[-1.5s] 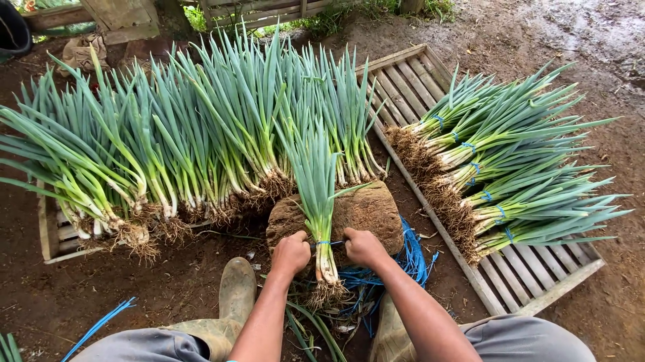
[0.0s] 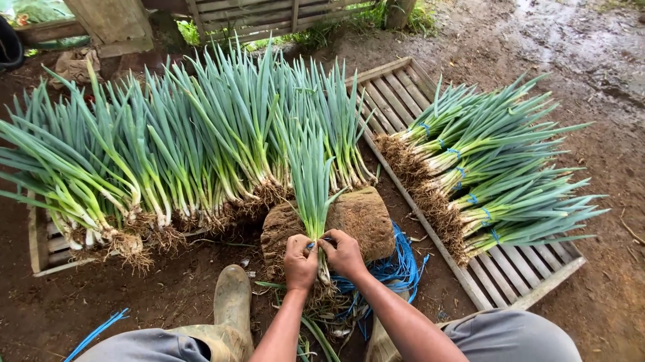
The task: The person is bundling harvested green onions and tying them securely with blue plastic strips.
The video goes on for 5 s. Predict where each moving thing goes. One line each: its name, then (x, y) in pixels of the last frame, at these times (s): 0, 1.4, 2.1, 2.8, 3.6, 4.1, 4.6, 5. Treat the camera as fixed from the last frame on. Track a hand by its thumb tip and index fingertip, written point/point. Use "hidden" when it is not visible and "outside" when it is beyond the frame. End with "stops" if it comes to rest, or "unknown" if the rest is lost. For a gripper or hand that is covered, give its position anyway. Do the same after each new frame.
left hand: (316, 245)/(313, 250) (320, 245)/(325, 241) (319, 242)/(322, 240) (322, 242)/(323, 242) (318, 241)/(318, 246) (317, 243)/(318, 246) (314, 248)/(316, 247) (314, 243)/(312, 245)

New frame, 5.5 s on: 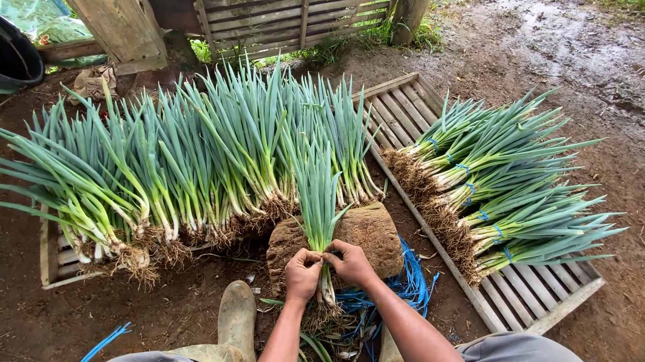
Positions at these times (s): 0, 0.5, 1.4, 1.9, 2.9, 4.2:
right hand: (325, 256)/(325, 256) (329, 259)/(334, 262) (334, 261)/(335, 263) (331, 268)/(329, 266) (323, 262)/(326, 260) (323, 259)/(325, 260)

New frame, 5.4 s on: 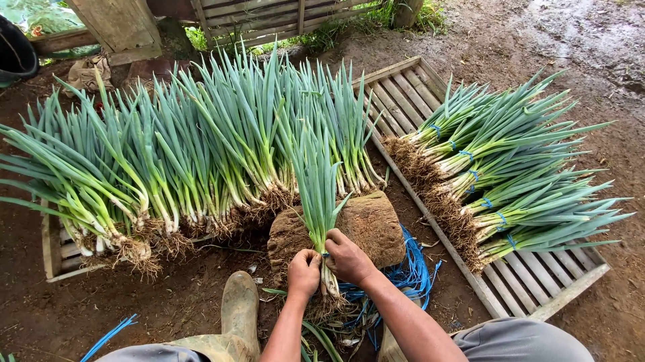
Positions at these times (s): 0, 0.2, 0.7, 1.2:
left hand: (318, 256)/(320, 258) (315, 256)/(318, 260) (309, 258)/(312, 259) (311, 238)/(320, 239)

